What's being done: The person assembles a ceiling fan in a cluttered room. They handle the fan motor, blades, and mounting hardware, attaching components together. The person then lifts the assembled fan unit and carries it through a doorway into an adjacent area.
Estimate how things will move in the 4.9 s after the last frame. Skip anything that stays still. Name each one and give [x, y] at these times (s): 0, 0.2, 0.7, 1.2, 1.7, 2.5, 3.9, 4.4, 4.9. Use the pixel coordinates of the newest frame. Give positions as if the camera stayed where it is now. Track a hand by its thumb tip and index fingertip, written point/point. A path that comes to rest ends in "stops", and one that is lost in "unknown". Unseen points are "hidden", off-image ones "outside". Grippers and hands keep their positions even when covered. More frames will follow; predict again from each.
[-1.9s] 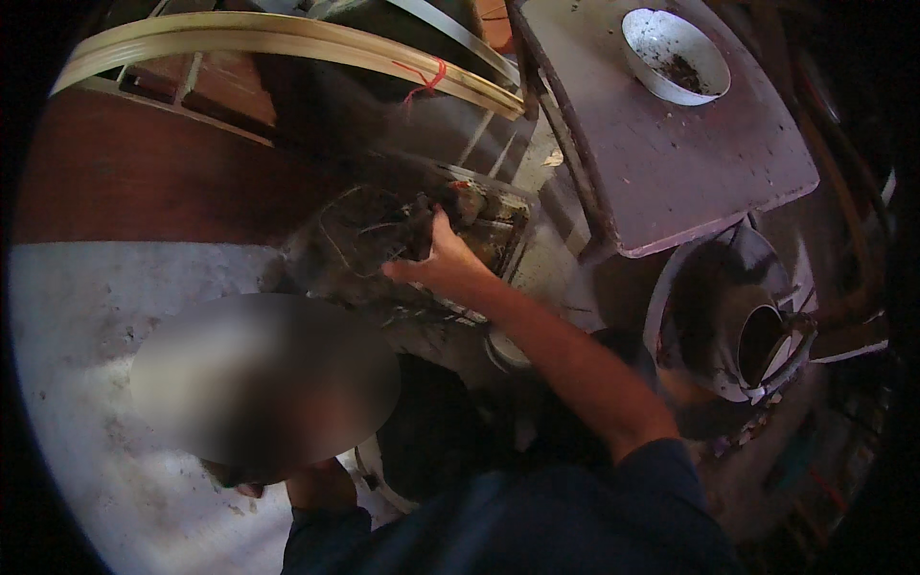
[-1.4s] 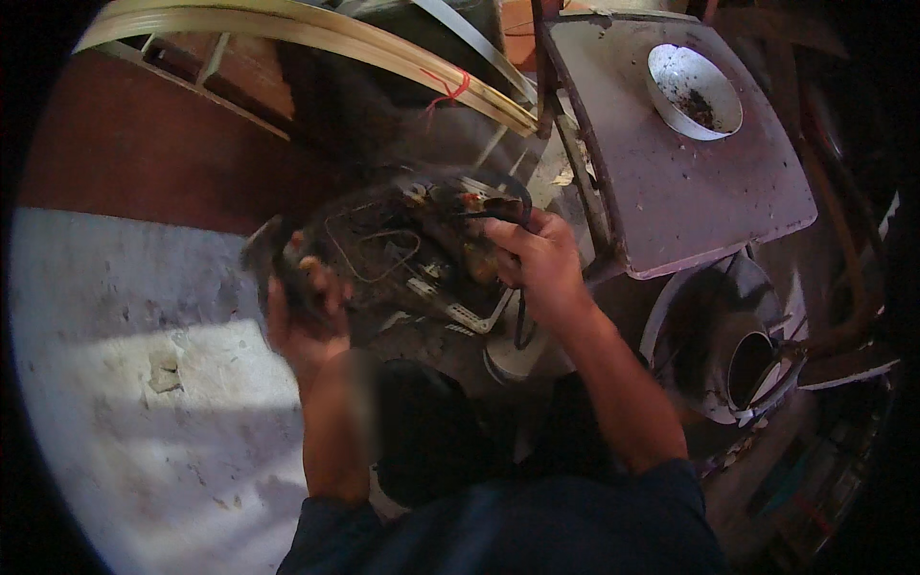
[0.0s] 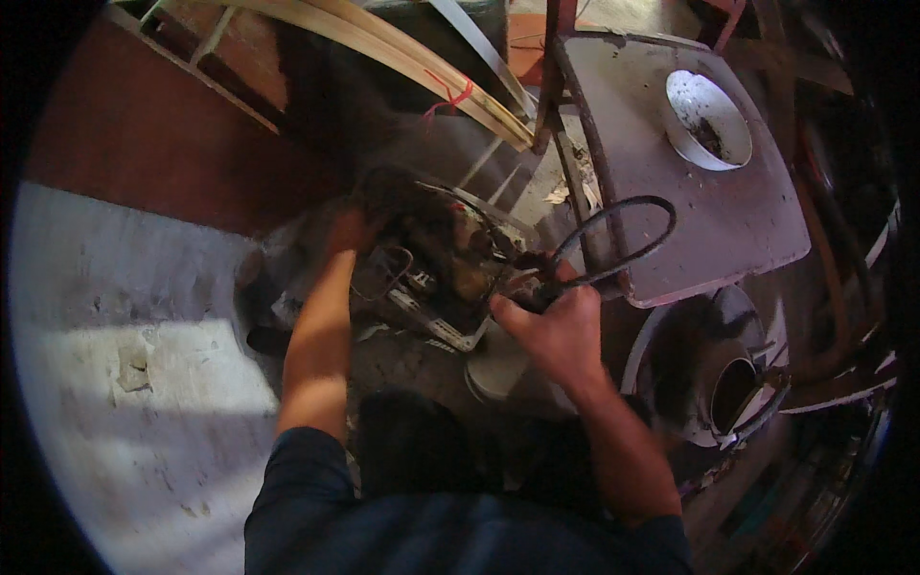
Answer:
tangled bundle of electrical cables: [568, 266] [554, 256] [543, 257] [534, 237] [542, 246] [546, 263] [622, 310] [704, 318] [705, 322]
left hand: [388, 219]/[363, 189] [363, 224]/[341, 222] [351, 187]/[342, 235] [526, 295]/[508, 272] [402, 232]/[390, 232] [383, 241]/[381, 249] [423, 339]/[462, 284] [446, 283]/[452, 268] [423, 291]/[392, 256]
right hand: [505, 300]/[525, 272] [499, 291]/[515, 264] [481, 287]/[495, 252] [523, 260]/[516, 242] [542, 268]/[540, 250] [530, 286]/[526, 269] [628, 371]/[644, 327] [748, 428]/[771, 365] [745, 404]/[760, 375]

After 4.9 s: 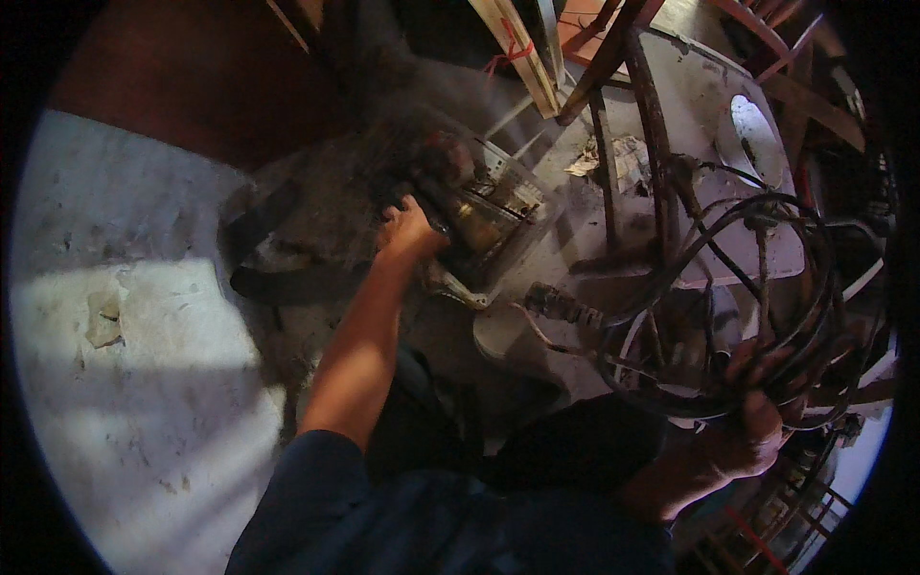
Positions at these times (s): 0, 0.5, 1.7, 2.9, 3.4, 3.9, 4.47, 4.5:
tangled bundle of electrical cables: [733, 309] [747, 329] [830, 393] [664, 332] [651, 333] [658, 337] [652, 324] [652, 323]
white plastic crate: [467, 216] [467, 216] [467, 216] [467, 216] [467, 216] [461, 240] [449, 246] [448, 246]
left hand: [439, 242]/[407, 202] [415, 249]/[403, 245] [656, 381]/[679, 351] [508, 231]/[504, 230] [486, 206]/[490, 195] [478, 228]/[479, 224] [467, 228]/[469, 227] [465, 227]/[469, 226]
right hand: [762, 382]/[769, 361] [769, 389]/[771, 375] [832, 419]/[839, 396] [658, 342]/[660, 337] [650, 342]/[651, 338] [650, 346]/[657, 341] [648, 338]/[652, 333] [649, 338]/[652, 333]

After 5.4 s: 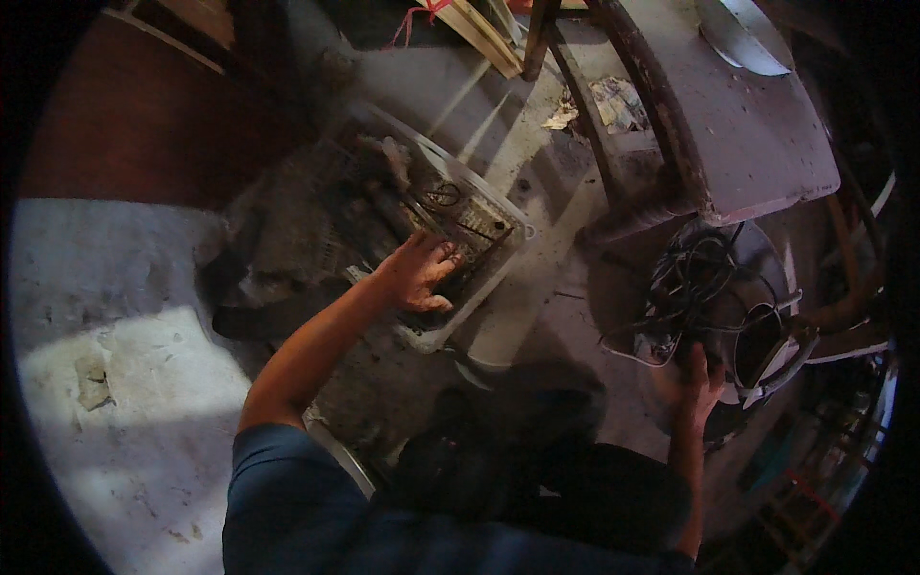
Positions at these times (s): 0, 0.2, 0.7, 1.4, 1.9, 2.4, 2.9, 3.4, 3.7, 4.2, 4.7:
brass-colored cone: [445, 257] [435, 266] [404, 278] [332, 270] [344, 265] [403, 215] [411, 219] [437, 225] stops
left hand: [446, 291]/[458, 254] [436, 284]/[450, 245] [411, 258]/[403, 212] [252, 223]/[271, 215] [271, 213]/[283, 216] [360, 166]/[343, 176] [378, 159]/[353, 162] [366, 183]/[345, 184] [365, 184]/[341, 176] [569, 245]/[558, 234] [587, 254]/[571, 250]
right hand: [702, 349]/[700, 348] [694, 341]/[694, 338] [658, 342]/[659, 333] [647, 348]/[646, 337] [640, 352]/[638, 343] [637, 360]/[639, 353] [664, 387]/[664, 381] [719, 445]/[722, 442] [731, 423]/[741, 432] [719, 416]/[727, 418] [735, 415]/[743, 420]

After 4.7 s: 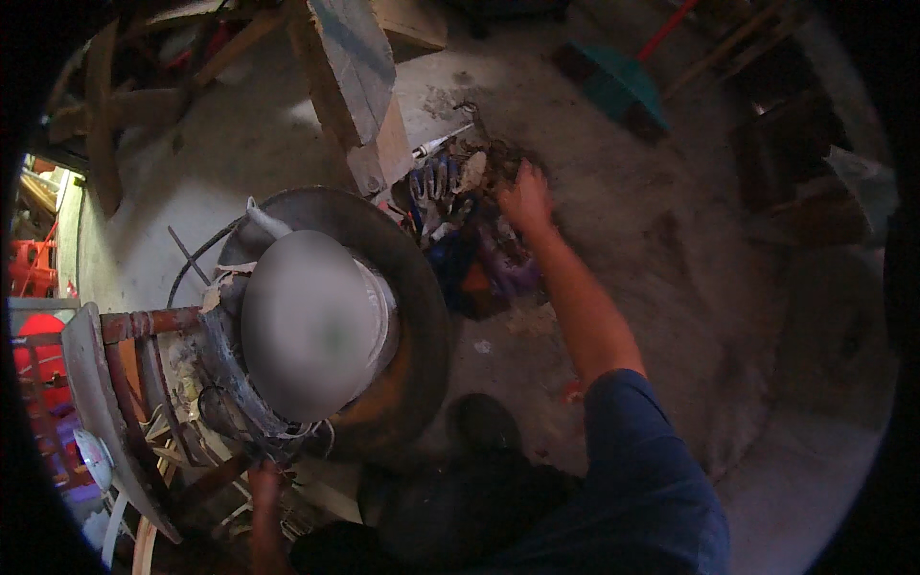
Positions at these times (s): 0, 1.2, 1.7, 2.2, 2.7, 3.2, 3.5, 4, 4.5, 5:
thin hooked metal rod: [477, 126] [463, 139] [454, 157] [526, 126] [533, 109] [544, 80] [354, 102] [325, 121] [330, 113] [318, 86]
left hand: [268, 455]/[273, 455] [271, 460]/[267, 451] [271, 452]/[270, 447] [272, 451]/[279, 448] [282, 455]/[286, 453] [279, 457]/[276, 452] [286, 456]/[288, 453] [364, 512]/[363, 497] [397, 517]/[388, 511] outside
right hand: [499, 191]/[516, 166] [502, 198]/[511, 188] [498, 221]/[507, 204] [531, 205]/[535, 192] [535, 192]/[539, 196] [501, 186]/[496, 206] [381, 241]/[395, 265] [356, 210]/[372, 214] [368, 192]/[377, 171] [361, 173]/[368, 152]

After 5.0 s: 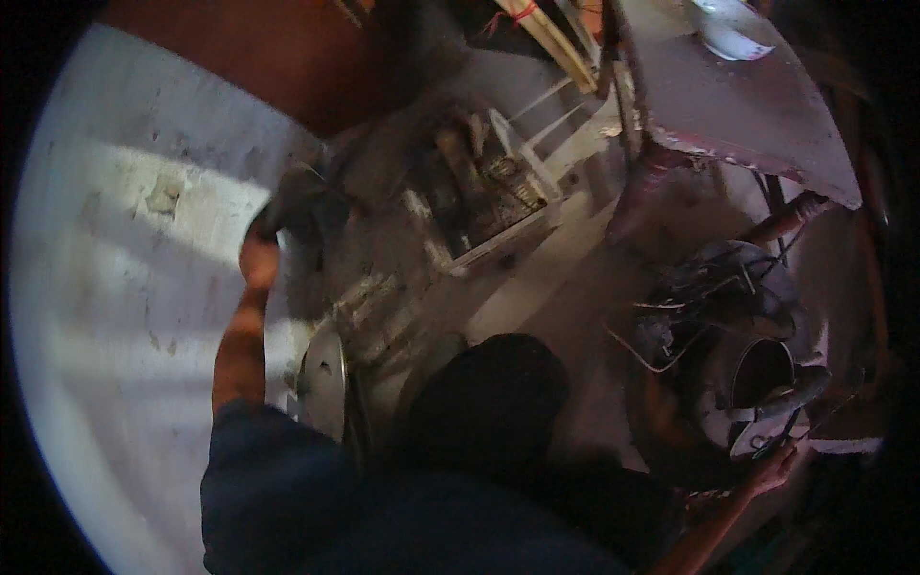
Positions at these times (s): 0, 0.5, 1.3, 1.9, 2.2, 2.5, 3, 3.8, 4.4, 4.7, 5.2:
curved dark scrap strip: [295, 213] [316, 205] [453, 219] stops
thin hooked metal rod: [834, 410] hidden hidden hidden hidden [802, 397] [791, 413] [787, 403] [773, 415] stops
large metal lid with black knob: [323, 377] [323, 377] [323, 379] [268, 300] [328, 225] [487, 224] [828, 475] [776, 405] [840, 340] [801, 389] [759, 395]
left hand: [270, 235]/[268, 227] [320, 237]/[302, 218] [305, 374]/[301, 385] [246, 292]/[250, 307] [273, 201]/[278, 206] [315, 132]/[313, 117] [670, 112]/[676, 66] [748, 288]/[743, 274] [809, 255]/[797, 243] [801, 309]/[792, 302] [763, 330]/[751, 311]
right hand: [791, 443]/[793, 437] [800, 437]/[808, 430] [773, 456]/[786, 440] [779, 434]/[790, 425] [778, 432]/[779, 425] [773, 449]/[766, 444] [747, 449]/[754, 452] [739, 440]/[751, 450] [733, 439]/[747, 452] [730, 444]/[745, 460] [726, 449]/[743, 465]

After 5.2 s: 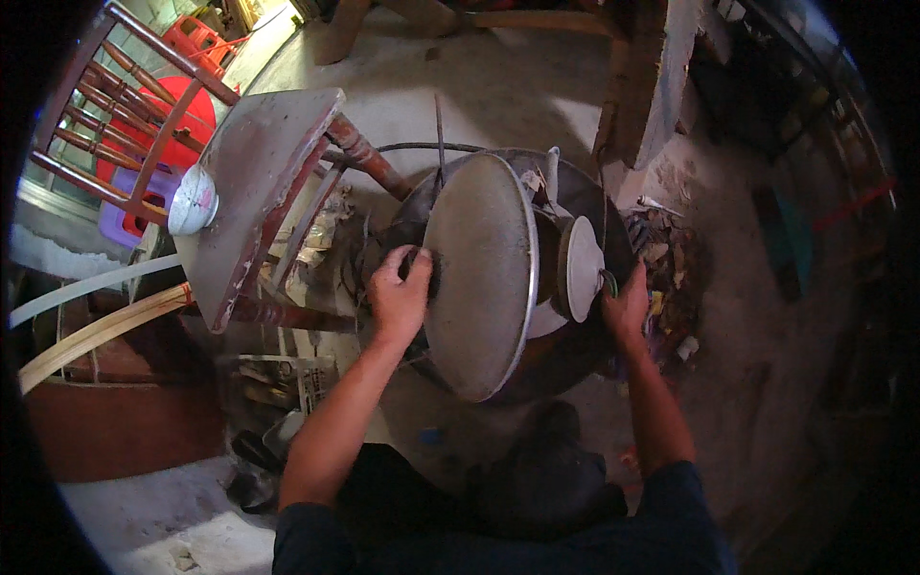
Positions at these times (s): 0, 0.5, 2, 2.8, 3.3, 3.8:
tangled bundle of electrical cables: [371, 273] [371, 273] [371, 273] [371, 273] [392, 258] [405, 273]
thin hooked metal rod: [604, 208] [608, 207] [610, 211] [594, 211] [589, 209] [599, 227]
large metal lid with black knob: [477, 276] [489, 265] [499, 262] [499, 262] [485, 266] [488, 274]
left hand: [422, 252]/[413, 251] [440, 238]/[418, 239] [356, 289]/[370, 295] [355, 286]/[364, 289] [359, 295]/[364, 298] [392, 290]/[396, 295]
right hand: [607, 278]/[640, 256] [611, 282]/[640, 258] [618, 277]/[641, 264] [614, 269]/[618, 266] [610, 271]/[616, 273] [620, 277]/[618, 276]

